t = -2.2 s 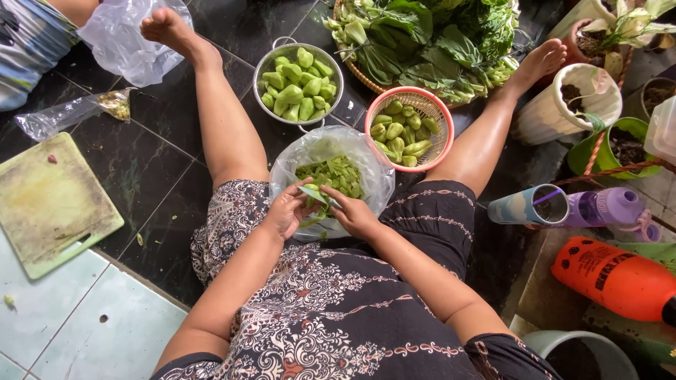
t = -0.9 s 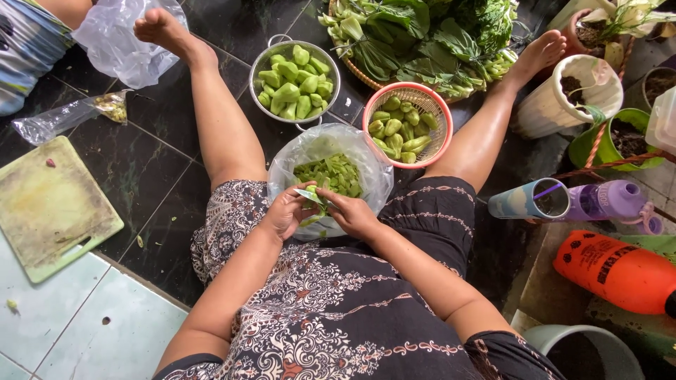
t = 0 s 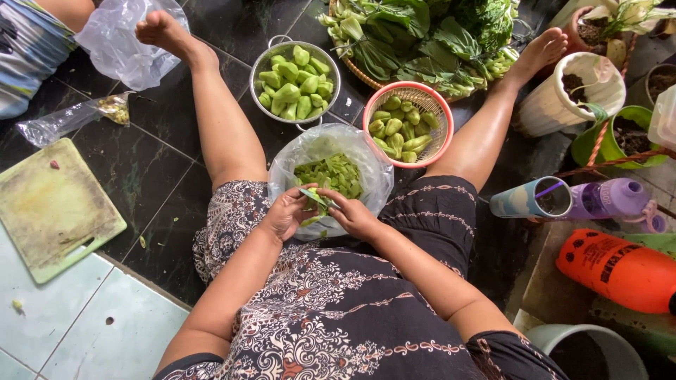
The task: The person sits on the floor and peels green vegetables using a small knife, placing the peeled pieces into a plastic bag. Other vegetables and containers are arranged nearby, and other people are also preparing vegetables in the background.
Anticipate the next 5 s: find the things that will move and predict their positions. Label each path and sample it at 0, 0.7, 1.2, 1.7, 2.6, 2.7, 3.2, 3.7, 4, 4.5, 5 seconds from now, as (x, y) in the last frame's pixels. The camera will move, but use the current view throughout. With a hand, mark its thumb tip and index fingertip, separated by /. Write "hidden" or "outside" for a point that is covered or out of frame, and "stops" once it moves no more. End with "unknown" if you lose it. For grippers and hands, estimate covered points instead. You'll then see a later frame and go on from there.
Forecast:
small knife: (316, 197) hidden hidden (329, 178) (334, 177) (334, 177) (336, 176) (313, 195) stops
small green chayote: (312, 194) (305, 193) (279, 121) hidden hidden hidden hidden hidden hidden hidden hidden
small green chayote: hidden hidden hidden hidden hidden (408, 102) (314, 168) (313, 182) (314, 182) stops
left hand: (310, 197)/(316, 184) (299, 194)/(306, 180) (272, 117)/(273, 107) (285, 62)/(281, 61) (398, 120)/(417, 110) (409, 114)/(419, 89) (310, 174)/(308, 155) (311, 184)/(308, 172) (311, 185)/(308, 170) (312, 187)/(310, 172) (315, 190)/(314, 175)
right hand: (329, 207)/(316, 187) (340, 193)/(328, 171) (344, 193)/(328, 177) (344, 190)/(336, 172) (336, 199)/(334, 192) (340, 199)/(334, 179) (349, 192)/(343, 170) (334, 209)/(321, 189) (333, 207)/(319, 187) (334, 207)/(319, 188) (336, 209)/(325, 188)

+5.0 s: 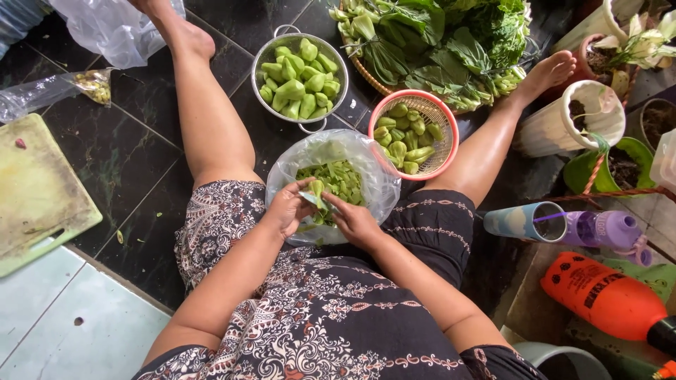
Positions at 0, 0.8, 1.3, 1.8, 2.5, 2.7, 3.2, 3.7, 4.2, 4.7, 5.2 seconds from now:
small knife: (314, 199) (319, 189) (322, 183) (320, 197) (314, 199) (313, 197) (313, 192) (313, 194) (315, 190) (322, 187) (325, 184)
right hand: (335, 216)/(326, 194) (336, 207)/(328, 186) (342, 200)/(331, 183) (336, 211)/(327, 190) (332, 212)/(321, 191) (333, 211)/(321, 189) (336, 210)/(327, 187) (337, 212)/(327, 189) (338, 209)/(329, 188) (340, 203)/(328, 188) (342, 201)/(332, 182)

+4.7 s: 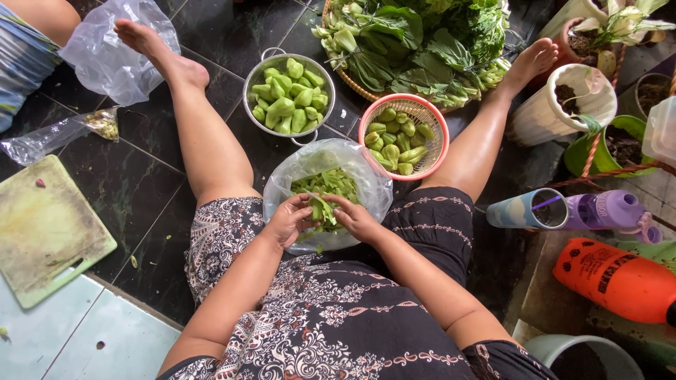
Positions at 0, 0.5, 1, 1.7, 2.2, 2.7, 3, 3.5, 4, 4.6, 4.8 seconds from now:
small knife: (316, 196) (318, 193) (309, 209) (305, 207) (309, 208) (308, 201) (307, 199) (310, 197) (327, 184) (306, 209) (305, 209)
small green chayote: (316, 206) (307, 198) (307, 195) (306, 196) (310, 198) (312, 198) (312, 199) (312, 201) (310, 201) (306, 195) (307, 196)
left hand: (312, 208)/(315, 194) (304, 199)/(307, 187) (303, 197)/(305, 187) (305, 199)/(306, 190) (311, 204)/(311, 190) (310, 208)/(314, 190) (310, 208)/(312, 189) (312, 208)/(313, 188) (309, 203)/(312, 186) (303, 198)/(303, 183) (302, 198)/(303, 184)
right hand: (335, 210)/(322, 197) (336, 207)/(324, 190) (326, 220)/(317, 201) (324, 220)/(313, 201) (330, 222)/(319, 198) (331, 217)/(319, 194) (330, 216)/(318, 193) (332, 214)/(320, 194) (341, 204)/(331, 180) (328, 222)/(317, 200) (327, 221)/(315, 200)

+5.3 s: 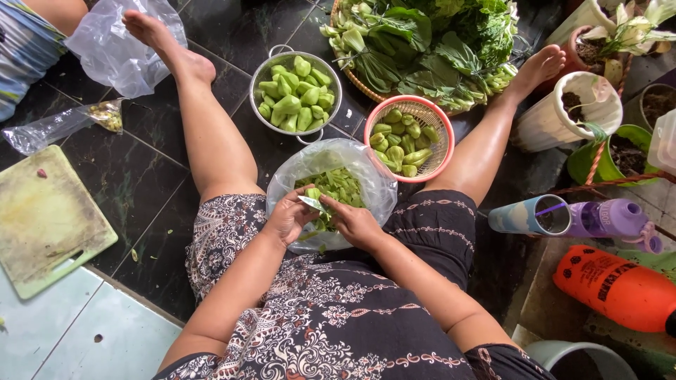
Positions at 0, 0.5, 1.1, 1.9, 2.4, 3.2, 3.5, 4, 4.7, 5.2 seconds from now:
small knife: (313, 203) (311, 199) (310, 201) (312, 196) (326, 185) (310, 207) (310, 206) (309, 204) stops
right hand: (334, 219)/(322, 194) (335, 218)/(322, 193) (335, 218)/(323, 193) (334, 216)/(324, 193) (342, 205)/(331, 181) (332, 220)/(321, 200) stops

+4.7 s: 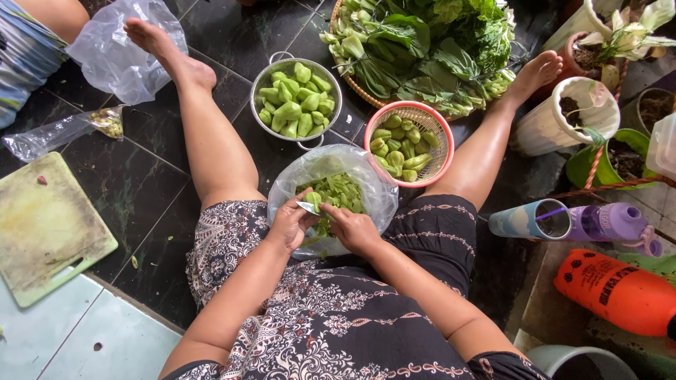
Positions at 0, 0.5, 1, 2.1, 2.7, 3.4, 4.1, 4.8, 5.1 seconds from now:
small knife: (309, 208) (310, 205) (313, 202) (330, 192) (330, 189) (332, 192) (335, 196) (346, 198) (348, 206)
right hand: (332, 222)/(321, 203) (332, 220)/(322, 200) (335, 218)/(325, 197) (343, 207)/(333, 188) (344, 208)/(336, 192) (348, 202)/(347, 190) (345, 217)/(335, 196) (349, 214)/(347, 186) (352, 222)/(348, 196)

